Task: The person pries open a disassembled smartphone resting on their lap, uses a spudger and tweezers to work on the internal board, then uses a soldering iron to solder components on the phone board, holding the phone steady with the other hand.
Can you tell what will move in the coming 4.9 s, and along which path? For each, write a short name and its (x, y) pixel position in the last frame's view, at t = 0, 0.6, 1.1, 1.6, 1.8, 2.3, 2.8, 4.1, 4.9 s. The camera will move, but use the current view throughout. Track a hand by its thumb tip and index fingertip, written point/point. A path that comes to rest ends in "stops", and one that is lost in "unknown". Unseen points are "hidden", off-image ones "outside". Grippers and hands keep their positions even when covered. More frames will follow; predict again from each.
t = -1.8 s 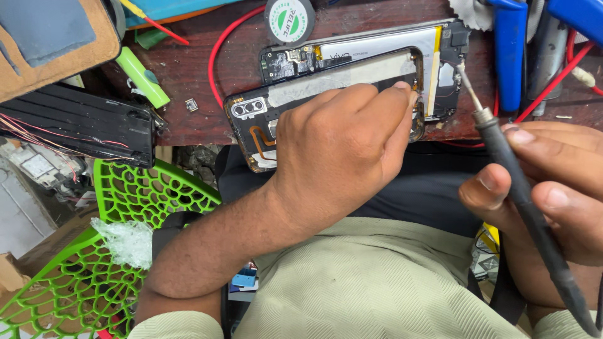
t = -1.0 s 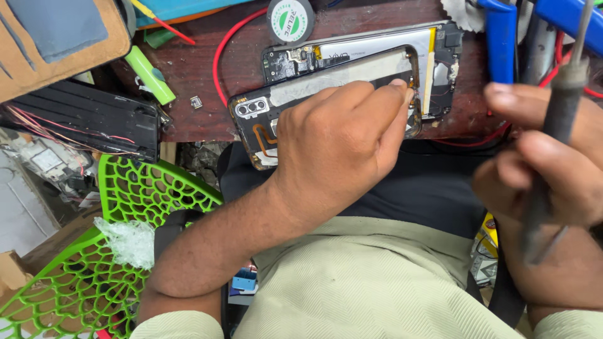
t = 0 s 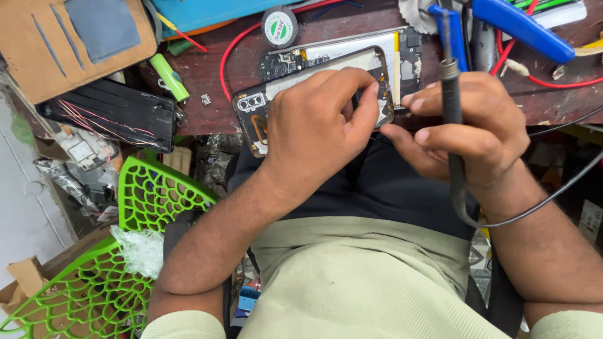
black soldering iron: (452, 108) (499, 109) (529, 88) (520, 86) (521, 86) (522, 85) (471, 99) (483, 83) (491, 84)
left hand: (374, 89)/(368, 88) (369, 84)/(359, 86) (398, 66)/(392, 53) (386, 64)/(386, 57) (388, 51)/(391, 43) (359, 59)/(356, 59) (367, 93)/(359, 91) (394, 106)/(389, 95) (399, 93)/(393, 81)
right hand: (381, 128)/(430, 131) (420, 115)/(472, 117) (455, 102)/(507, 97) (452, 103)/(501, 100) (452, 100)/(502, 96) (452, 96)/(502, 93) (396, 109)/(449, 116) (405, 94)/(457, 95) (411, 97)/(471, 91)

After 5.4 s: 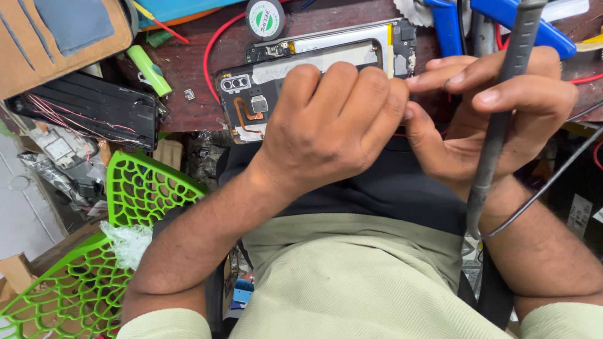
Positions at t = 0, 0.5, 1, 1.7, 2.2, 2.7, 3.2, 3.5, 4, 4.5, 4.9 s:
black soldering iron: (511, 75) (504, 76) (511, 74) (431, 104) (487, 81) (488, 81) (550, 114) (525, 154) (491, 207) (465, 192) (446, 191)
black phone back housing with camera lenses: (301, 91) (301, 91) (300, 92) (307, 84) (312, 72) stops
left hand: (380, 90)/(381, 80) (387, 98)/(386, 79) (392, 98)/(388, 84) (385, 86)/(393, 66) (367, 94)/(377, 75) (375, 105)/(386, 88) (370, 101)/(375, 87) (362, 99)/(368, 83) (356, 107)/(367, 84) (354, 106)/(367, 86) (352, 103)/(366, 85)
right hand: (408, 103)/(493, 88) (408, 98)/(485, 86) (412, 95)/(488, 86) (383, 112)/(408, 131) (406, 100)/(467, 93) (408, 97)/(465, 89) (478, 115)/(529, 111) (480, 134)/(530, 128) (450, 181)/(479, 177) (416, 162)/(448, 159) (402, 165)/(434, 162)

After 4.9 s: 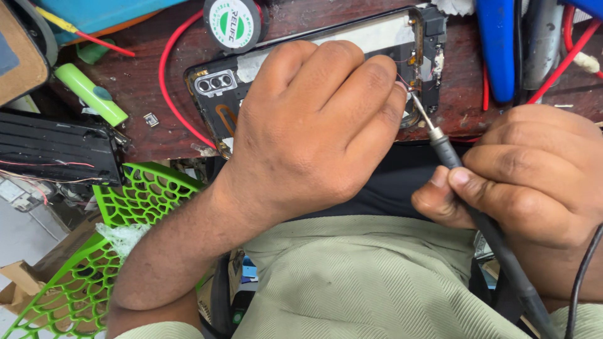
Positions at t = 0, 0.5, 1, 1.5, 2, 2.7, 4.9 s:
black soldering iron: (479, 215) (476, 214) (476, 214) (477, 216) (516, 218) (522, 214) hidden
black phone back housing with camera lenses: (304, 81) (304, 81) (304, 81) (304, 81) (304, 80) (304, 80) (315, 97)
left hand: (361, 113)/(379, 92) (363, 113)/(382, 92) (362, 114)/(379, 91) (366, 112)/(381, 91) (364, 109)/(380, 90) (369, 105)/(381, 91) (297, 150)/(278, 111)
right hand: (421, 177)/(465, 182) (418, 179)/(461, 181) (415, 173)/(458, 179) (415, 171)/(463, 178) (450, 181)/(504, 192) (467, 176)/(516, 185) unknown

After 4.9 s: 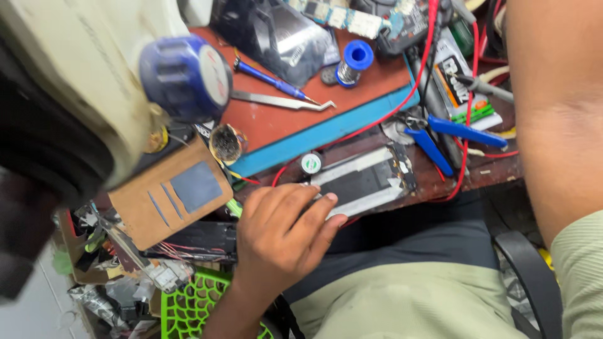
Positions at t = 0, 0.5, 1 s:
left hand: (341, 220)/(329, 198) (324, 231)/(307, 172) (316, 224)/(305, 189)

